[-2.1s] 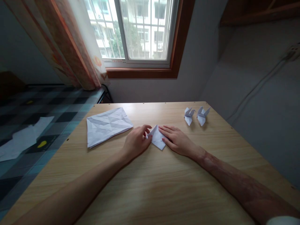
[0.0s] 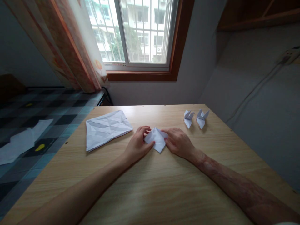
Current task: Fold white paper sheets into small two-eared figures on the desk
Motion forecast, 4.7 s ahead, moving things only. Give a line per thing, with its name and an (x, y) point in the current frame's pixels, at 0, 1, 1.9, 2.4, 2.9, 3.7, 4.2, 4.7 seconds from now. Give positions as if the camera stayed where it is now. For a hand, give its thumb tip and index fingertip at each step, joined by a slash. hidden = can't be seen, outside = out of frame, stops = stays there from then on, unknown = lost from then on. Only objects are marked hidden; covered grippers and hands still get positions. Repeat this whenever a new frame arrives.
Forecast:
small folded white paper: (157, 139) (156, 139) (156, 143) (152, 146) (153, 144) (156, 142) stops
left hand: (153, 141)/(152, 132) (152, 142)/(150, 133) (150, 137)/(149, 133) (148, 134)/(146, 132) (150, 135)/(150, 133) (152, 139)/(155, 140) (153, 141)/(158, 135) (154, 144)/(159, 134)
right hand: (166, 139)/(160, 133) (166, 137)/(168, 139) (161, 146)/(156, 142) (160, 151)/(151, 146) (161, 149)/(152, 143) (162, 147)/(155, 142) (162, 148)/(156, 145) (162, 147)/(155, 146)

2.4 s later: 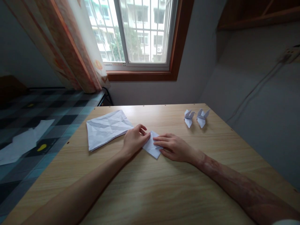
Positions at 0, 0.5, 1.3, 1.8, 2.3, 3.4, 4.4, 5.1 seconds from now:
small folded white paper: (153, 145) (154, 143) (156, 142) (157, 142) (158, 143) (157, 142) (158, 138) (158, 138)
left hand: (149, 133)/(146, 131) (151, 135)/(150, 132) (153, 139)/(155, 140) (153, 141)/(159, 134) (155, 144)/(160, 134) (154, 140)/(157, 131) (154, 142)/(157, 140) (153, 146)/(159, 142)
right hand: (161, 150)/(152, 146) (161, 148)/(152, 142) (162, 147)/(155, 141) (162, 147)/(157, 144) (163, 147)/(156, 145) (162, 146)/(157, 147) (164, 144)/(161, 145) (163, 145)/(160, 142)

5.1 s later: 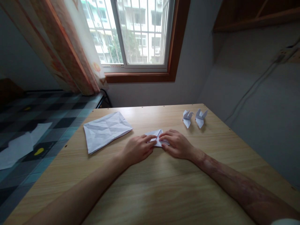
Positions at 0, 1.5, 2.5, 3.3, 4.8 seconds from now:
small folded white paper: (157, 139) (161, 142) (163, 150) (161, 142) (157, 135)
left hand: (152, 148)/(158, 143) (157, 146)/(158, 140) (158, 147)/(159, 137) (162, 155)/(162, 144) (154, 141)/(154, 143)
right hand: (162, 146)/(159, 143) (165, 136)/(164, 136) (164, 139)/(162, 133) (165, 139)/(164, 132) (162, 140)/(162, 138)

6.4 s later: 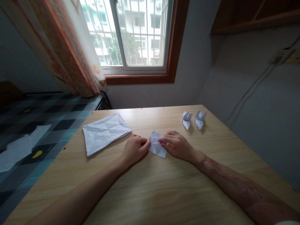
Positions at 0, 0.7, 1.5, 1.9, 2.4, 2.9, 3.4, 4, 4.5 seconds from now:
left hand: (151, 141)/(143, 151) (153, 156)/(155, 149) (154, 146)/(154, 147) (156, 147)/(158, 149) (154, 151)/(158, 150) (153, 151)/(155, 154) (151, 154)/(154, 153) (149, 153)/(152, 153) (150, 146)/(156, 144)
right hand: (161, 144)/(158, 143) (163, 146)/(159, 145) (162, 147)/(165, 148) (162, 145)/(161, 147) (163, 147)/(160, 151) (166, 149)/(163, 153) (166, 147)/(165, 151) (162, 154)/(157, 141) (167, 147)/(165, 143)

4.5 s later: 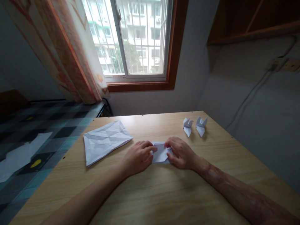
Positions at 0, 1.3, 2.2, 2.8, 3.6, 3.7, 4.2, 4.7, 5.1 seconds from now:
small folded white paper: (161, 153) (163, 153) (161, 153) (155, 150) (153, 156) (153, 156) (154, 156) (154, 156) (157, 156)
left hand: (152, 154)/(157, 152) (150, 154)/(157, 152) (154, 160)/(156, 155) (148, 149)/(146, 150) (145, 149)/(144, 146) (144, 149)/(143, 147) (139, 149)/(142, 150) (144, 152)/(145, 153) (150, 149)/(143, 150)
right hand: (169, 155)/(166, 151) (168, 143)/(169, 149) (164, 158)/(168, 158) (162, 165)/(156, 158) (163, 163)/(158, 161) (164, 160)/(157, 158) (165, 156)/(156, 154) (163, 160)/(159, 161) (164, 157)/(161, 159)

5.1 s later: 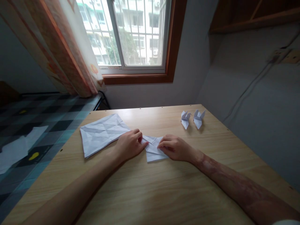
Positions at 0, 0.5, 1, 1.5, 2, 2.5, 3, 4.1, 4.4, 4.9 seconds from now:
left hand: (147, 142)/(140, 143) (150, 145)/(150, 141) (149, 149)/(157, 147) (151, 156)/(155, 149) (149, 153)/(154, 150) (150, 153)/(154, 146) (148, 159)/(154, 149) unknown
right hand: (161, 149)/(158, 151) (161, 148)/(158, 148) (161, 146)/(158, 142) (169, 146)/(157, 142) (166, 145)/(156, 139) (167, 142)/(159, 138) (165, 142)/(159, 138) (162, 145)/(160, 129) (160, 145)/(156, 140) (159, 151)/(156, 141)

